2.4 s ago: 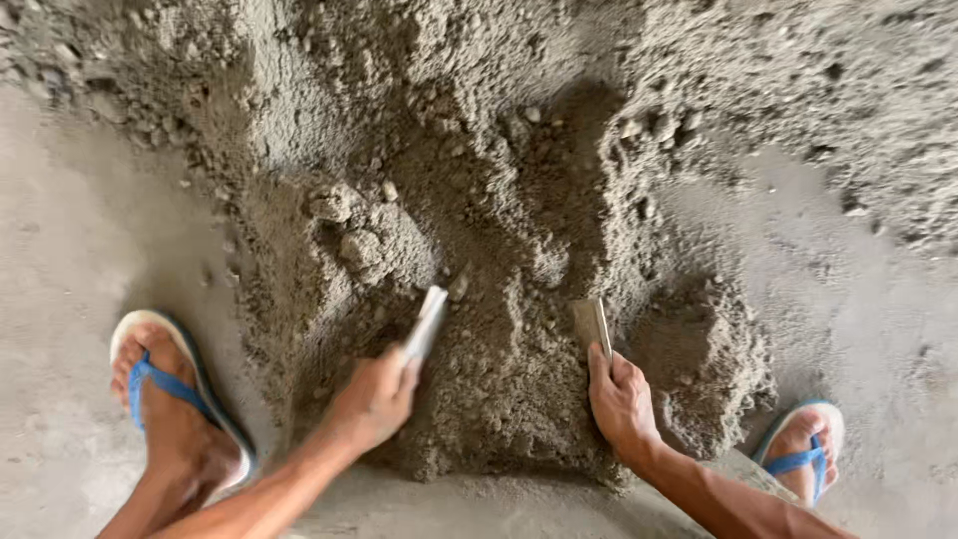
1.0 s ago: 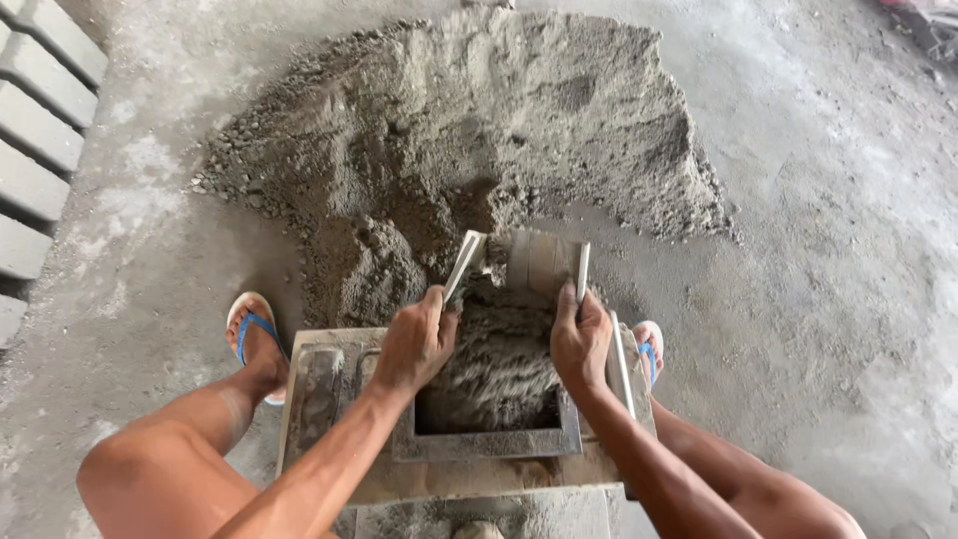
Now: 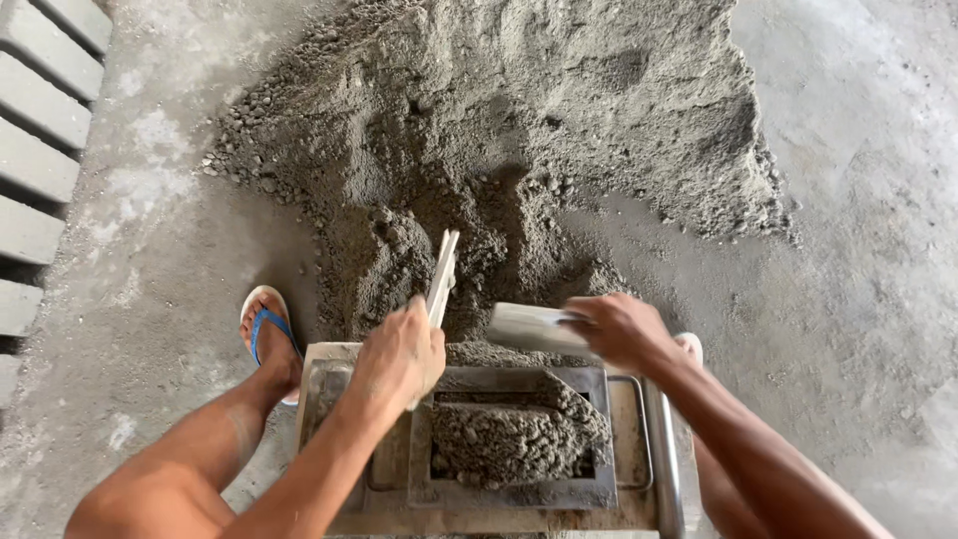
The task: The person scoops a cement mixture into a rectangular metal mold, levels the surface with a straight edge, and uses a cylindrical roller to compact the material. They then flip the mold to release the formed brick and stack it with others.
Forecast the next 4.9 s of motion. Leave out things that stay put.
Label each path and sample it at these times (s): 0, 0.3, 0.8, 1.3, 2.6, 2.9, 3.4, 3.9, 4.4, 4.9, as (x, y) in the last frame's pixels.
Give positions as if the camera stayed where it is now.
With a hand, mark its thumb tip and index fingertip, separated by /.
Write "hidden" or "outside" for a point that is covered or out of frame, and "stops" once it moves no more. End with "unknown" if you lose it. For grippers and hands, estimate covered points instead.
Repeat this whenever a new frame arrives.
metal scoop plate: (442, 281) (409, 337) (455, 363) (522, 377) (469, 354) (540, 403) (346, 428) (500, 265) (483, 288) (475, 292)
metal scoop plate: (539, 329) (521, 339) (555, 350) (512, 533) (590, 381) (511, 478) (665, 495) (544, 280) (539, 289) (546, 285)
left hand: (433, 339)/(425, 335) (407, 388)/(403, 391) (441, 461)/(438, 434) (464, 424)/(497, 406) (470, 449)/(462, 423) (488, 442)/(536, 423) (348, 472)/(340, 435) (481, 285)/(487, 273) (463, 303)/(448, 312) (185, 480)/(181, 461)
right hand: (563, 336)/(566, 335) (525, 341)/(531, 338) (607, 440)/(582, 413) outside (621, 481)/(604, 439) (585, 506)/(571, 523) (672, 498)/(664, 515) (557, 297)/(565, 277) (540, 295)/(550, 306) (125, 502)/(135, 498)

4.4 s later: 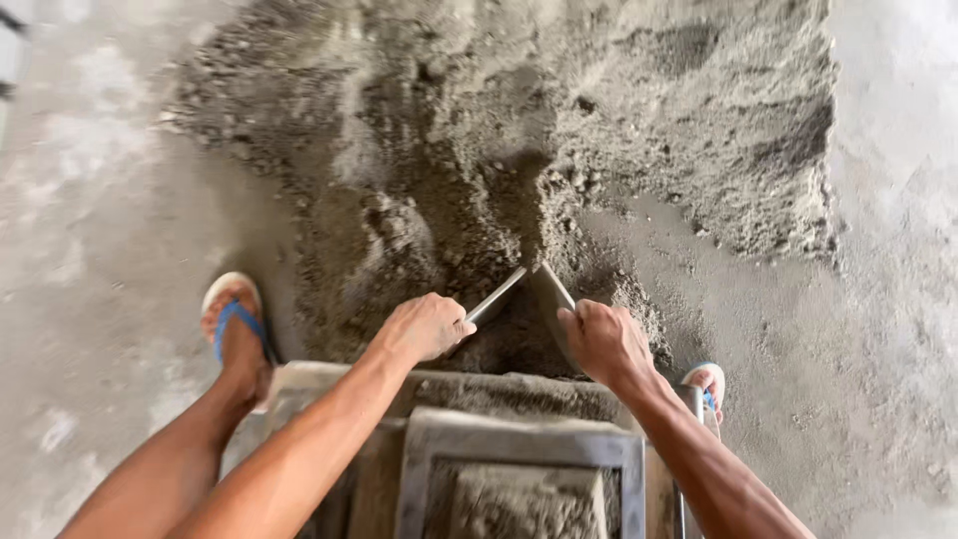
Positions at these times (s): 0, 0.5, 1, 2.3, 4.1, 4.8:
cylindrical steel rod: hidden hidden hidden (708, 531) outside outside
left hand: (469, 331)/(449, 338) (105, 531)/(105, 501) outside outside outside/(459, 482) outside/(455, 483)
right hand: (566, 329)/(575, 342) outside outside (683, 500)/(710, 494) outside outside

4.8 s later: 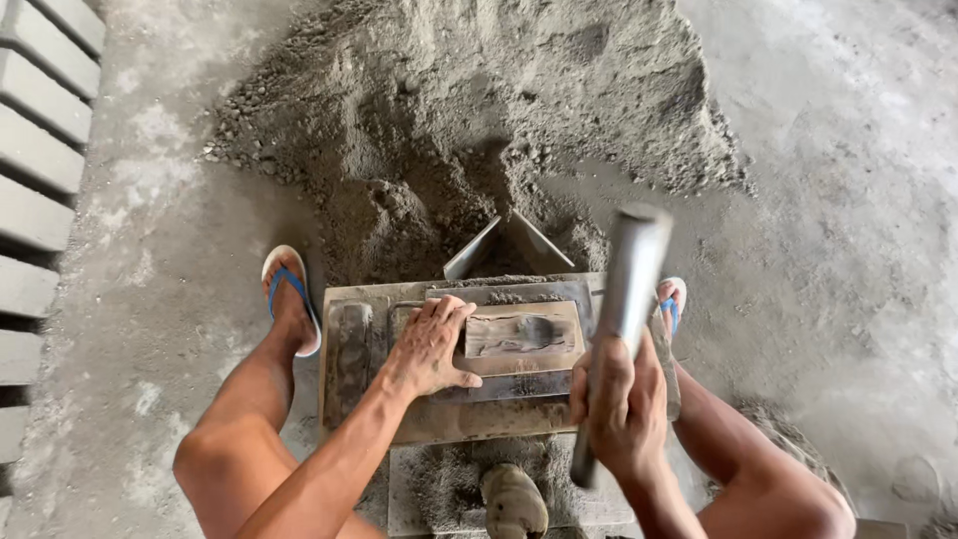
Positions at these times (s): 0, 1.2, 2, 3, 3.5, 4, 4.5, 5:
wooden press block with handle: (512, 338) (500, 333) outside outside outside (319, 172) (496, 160) (501, 99)
green scrub brush: hidden hidden hidden outside (168, 503) (307, 238) (514, 137) (555, 140)
left hand: (482, 400)/(469, 315) (513, 357)/(501, 314) outside outside outside (282, 159)/(299, 156) (465, 141)/(465, 130) (470, 92)/(455, 71)
right hand: (608, 356)/(582, 371) (579, 359)/(557, 308) outside outside (137, 484)/(170, 485) (327, 278)/(306, 241) (517, 143)/(521, 112) (550, 153)/(549, 128)

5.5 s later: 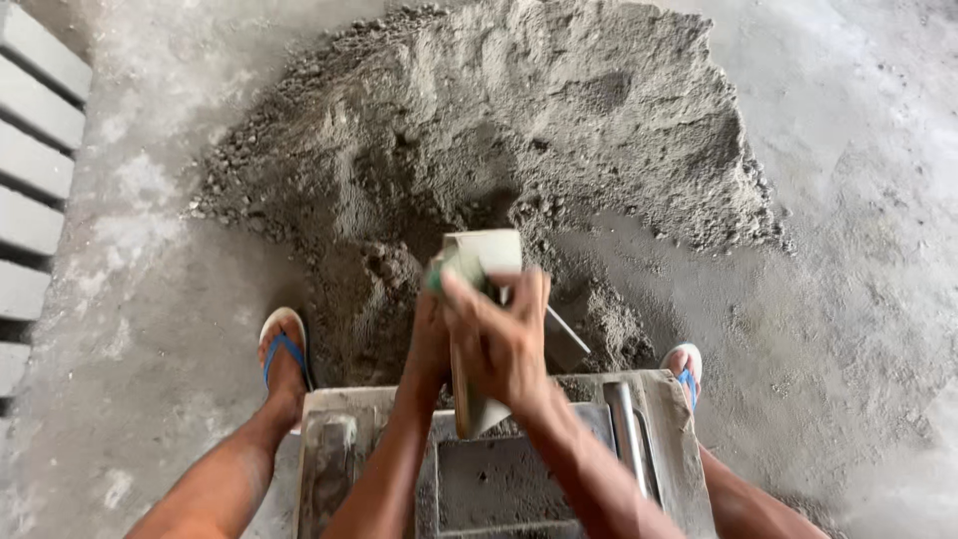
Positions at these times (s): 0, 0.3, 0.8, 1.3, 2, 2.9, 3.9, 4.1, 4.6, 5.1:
wooden press block with handle: (482, 329) (465, 333) (504, 350) (404, 457) outside outside hidden hidden hidden hidden
green scrub brush: (457, 280) (477, 294) (521, 220) (496, 313) outside hidden hidden hidden hidden hidden
left hand: (437, 270)/(443, 243) (448, 282)/(438, 263) (482, 287)/(495, 264) (388, 359)/(397, 324) outside outside outside/(849, 515) outside outside outside
right hand: (467, 307)/(457, 282) (494, 302)/(494, 271) (522, 271)/(532, 237) (504, 308)/(514, 274) outside outside outside/(913, 510) outside outside outside

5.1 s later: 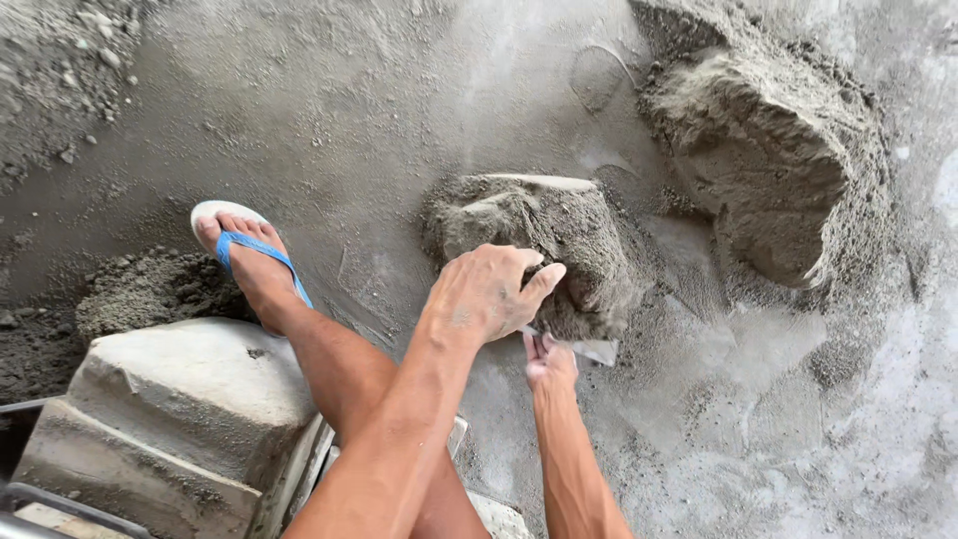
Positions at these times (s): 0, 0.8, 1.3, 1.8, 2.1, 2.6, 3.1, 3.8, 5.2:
flat rectangular metal scraper: (569, 338) hidden hidden outside outside outside outside outside outside
left hand: (557, 273)/(542, 271) outside outside outside outside outside outside outside outside
right hand: (548, 340)/(551, 342) outside/(166, 533) outside outside outside outside outside outside outside

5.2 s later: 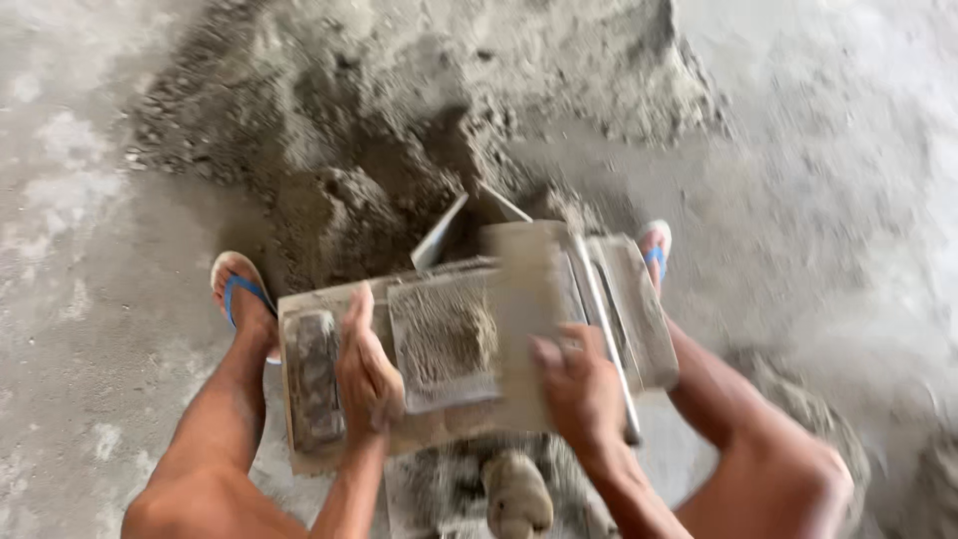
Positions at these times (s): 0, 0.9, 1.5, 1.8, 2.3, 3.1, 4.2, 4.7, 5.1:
cylindrical steel rod: (605, 332) (605, 332) (605, 332) (605, 332) (605, 332) (631, 333) (707, 294) (519, 399) (542, 380)
flat rectangular metal scraper: (531, 323) (873, 354) hidden hidden hidden (877, 464) stops
dark metal press plate with handle: (314, 379) (314, 379) (314, 379) (314, 379) (317, 374) (494, 338) (495, 334) (478, 343) (483, 348)
left hand: (369, 357)/(375, 308) (851, 342)/(834, 331) (745, 320)/(729, 339) (472, 316)/(470, 334) (340, 360)/(305, 386) (549, 359)/(518, 316) (546, 365)/(514, 306) (487, 398)/(449, 318) (486, 399)/(448, 318)
right hand: (523, 363)/(547, 355) (930, 398)/outside (881, 361)/(870, 361) (534, 327)/(525, 324) (475, 360)/(468, 338) (631, 355)/(621, 359) (626, 297)/(608, 299) (527, 348)/(514, 363) (541, 349)/(536, 347)

